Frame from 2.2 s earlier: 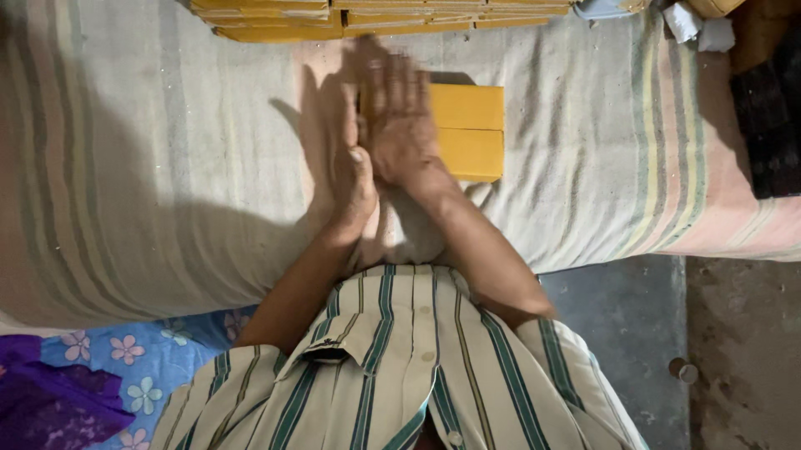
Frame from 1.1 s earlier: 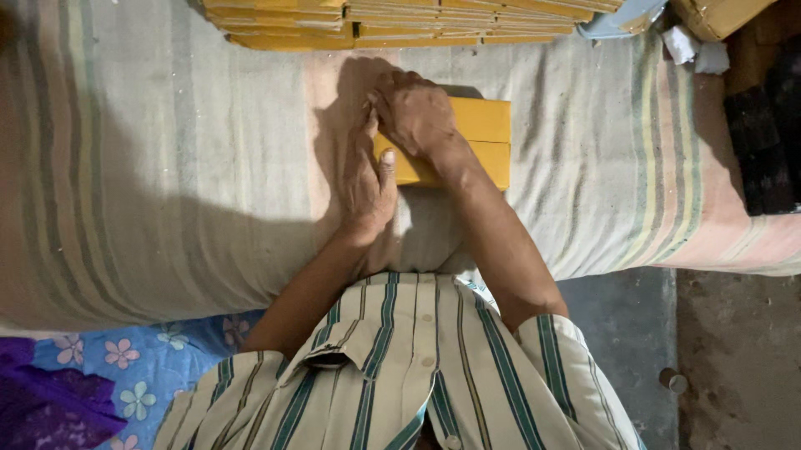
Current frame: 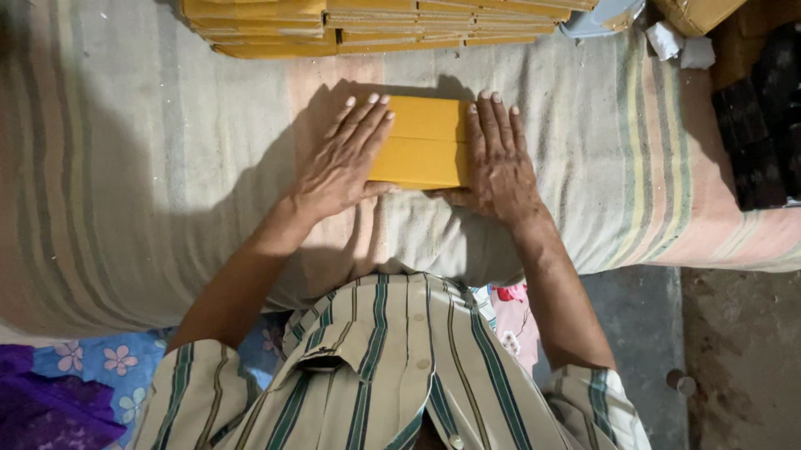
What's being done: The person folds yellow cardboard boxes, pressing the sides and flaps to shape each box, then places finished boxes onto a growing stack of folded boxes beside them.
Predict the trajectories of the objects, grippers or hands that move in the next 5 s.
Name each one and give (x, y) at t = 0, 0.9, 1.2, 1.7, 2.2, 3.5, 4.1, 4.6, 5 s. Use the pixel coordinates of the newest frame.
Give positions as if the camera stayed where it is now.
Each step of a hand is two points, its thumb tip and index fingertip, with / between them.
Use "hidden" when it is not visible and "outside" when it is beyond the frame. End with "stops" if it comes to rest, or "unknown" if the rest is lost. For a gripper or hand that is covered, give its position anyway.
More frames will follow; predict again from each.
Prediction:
left hand: (401, 191)/(387, 112) (395, 192)/(396, 127) (402, 185)/(400, 126) (406, 154)/(387, 106) (396, 79)/(396, 90) (402, 97)/(395, 96) (401, 82)/(386, 83) (404, 152)/(395, 111) (393, 147)/(379, 114)
right hand: (434, 197)/(472, 105) (420, 192)/(435, 121) (420, 189)/(441, 122) (437, 161)/(466, 109) (423, 95)/(428, 87) (432, 105)/(445, 87) (433, 87)/(447, 97) (430, 146)/(449, 104) (446, 152)/(466, 114)

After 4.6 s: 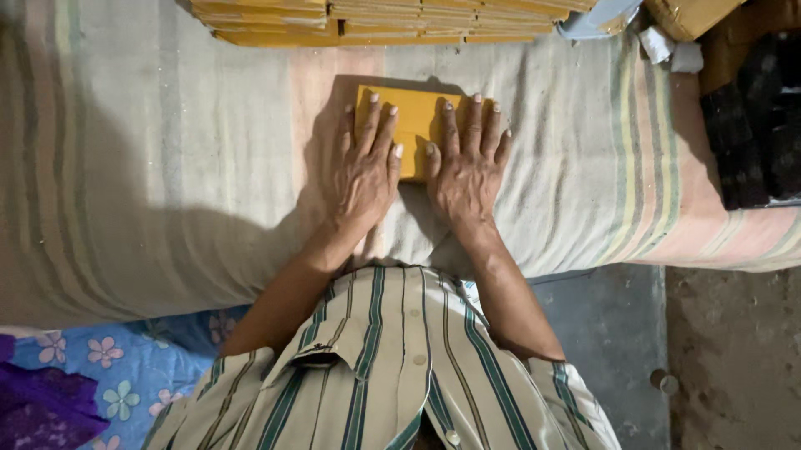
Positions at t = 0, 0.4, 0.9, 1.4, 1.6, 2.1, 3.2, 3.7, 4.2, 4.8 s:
left hand: (403, 147)/(394, 106) (392, 143)/(378, 109) (391, 127)/(371, 84) (396, 93)/(378, 63) (378, 88)/(355, 55) (375, 89)/(351, 53) (394, 100)/(369, 61) (394, 97)/(366, 59) (401, 113)/(367, 72) (410, 91)/(379, 60)
right hand: (429, 142)/(448, 100) (445, 149)/(465, 111) (438, 125)/(460, 85) (430, 97)/(454, 62) (460, 95)/(490, 61) (464, 95)/(493, 62) (448, 105)/(474, 71) (449, 105)/(485, 68) (443, 112)/(491, 77) (426, 91)/(462, 57)

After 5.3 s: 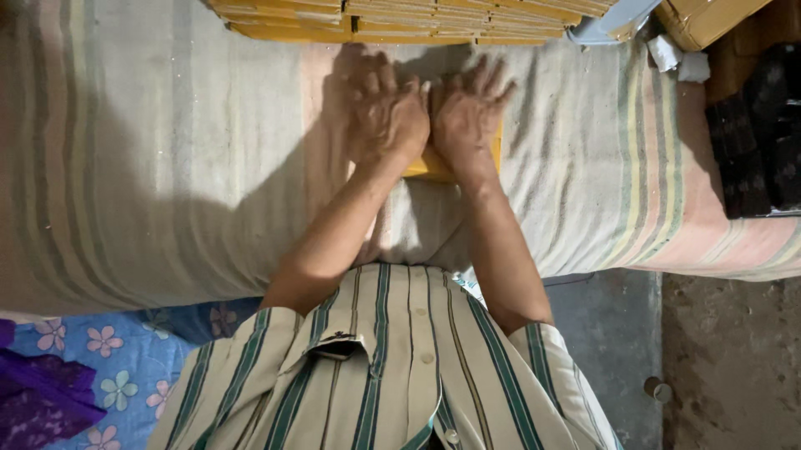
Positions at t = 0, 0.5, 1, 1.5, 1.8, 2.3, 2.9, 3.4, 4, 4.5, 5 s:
left hand: (416, 87)/(401, 77) (405, 104)/(413, 81) (421, 122)/(427, 88) (404, 184)/(420, 115) (396, 187)/(389, 109) (396, 185)/(397, 116) (411, 163)/(390, 110) (420, 100)/(397, 81) (415, 111)/(373, 75) (380, 88)/(379, 87) (379, 90)/(377, 95)
right hand: (447, 90)/(467, 70) (431, 102)/(434, 91) (428, 122)/(443, 82) (404, 178)/(433, 102) (430, 184)/(473, 111) (449, 175)/(477, 120) (438, 167)/(480, 114) (455, 101)/(469, 85) (484, 126)/(528, 95) (417, 109)/(452, 68) (462, 102)/(486, 64)

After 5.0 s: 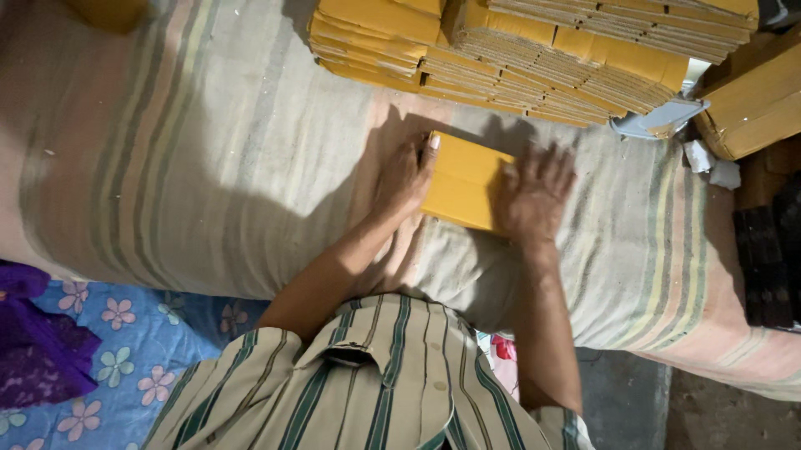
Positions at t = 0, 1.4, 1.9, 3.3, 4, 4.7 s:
left hand: (433, 142)/(429, 145) (487, 161)/(483, 124) (510, 164)/(499, 133) (457, 140)/(452, 131) (461, 154)/(458, 138) (453, 226)/(454, 171)
right hand: (504, 166)/(531, 138) (518, 171)/(544, 148) (518, 171)/(543, 148) (501, 150)/(505, 145) (482, 153)/(491, 146) (440, 215)/(466, 168)

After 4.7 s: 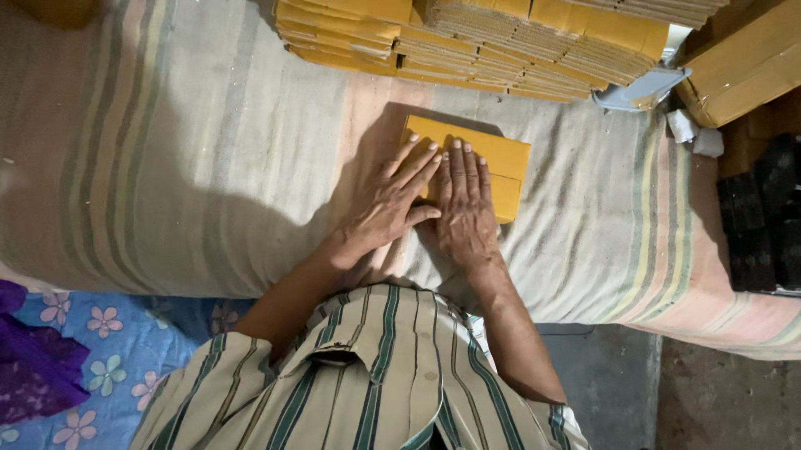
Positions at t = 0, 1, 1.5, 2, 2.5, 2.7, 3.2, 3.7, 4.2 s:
yellow cardboard box: (461, 169) (480, 159) (171, 4) hidden hidden hidden hidden hidden hidden
yellow cardboard box: hidden outside outside outside outside outside outside outside (289, 136)
left hand: (438, 212)/(436, 156) (449, 149)/(422, 97) (142, 82)/(150, 65) (234, 54)/(222, 35) (381, 2)/outside (387, 3)/outside outside outside (138, 173)/(142, 155)
right hand: (425, 202)/(448, 152) (522, 216)/(546, 169) (520, 212)/(544, 170) (475, 224)/(500, 187) (465, 229)/(495, 200) (464, 231)/(495, 200) (467, 230)/(497, 198) (466, 229)/(497, 195) (472, 223)/(526, 182)

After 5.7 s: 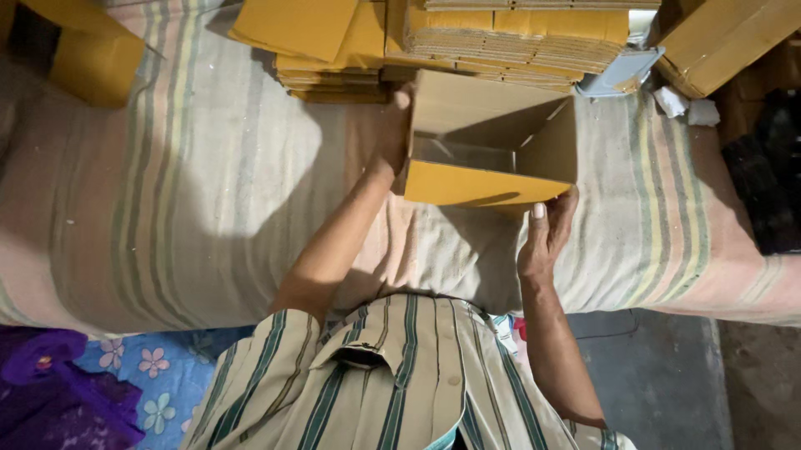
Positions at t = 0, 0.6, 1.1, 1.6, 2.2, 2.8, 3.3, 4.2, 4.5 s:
yellow cardboard box: (491, 144) (474, 150) (475, 155) (474, 156) (469, 155) (473, 157) (471, 161) stops
left hand: (414, 99)/(428, 84) (419, 166)/(406, 89) (431, 180)/(435, 136) (426, 148)/(425, 130) (425, 149)/(398, 97) (408, 144)/(402, 103) (368, 159)/(391, 123) (471, 131)/(474, 116) (449, 111)/(445, 121)
right hand: (538, 203)/(558, 172) (514, 191)/(523, 163) (524, 193)/(515, 171) (532, 168)/(550, 158) (520, 87)/(532, 68) (466, 171)/(496, 131) (372, 138)/(404, 91) (492, 126)/(502, 115) (491, 121)/(500, 126)

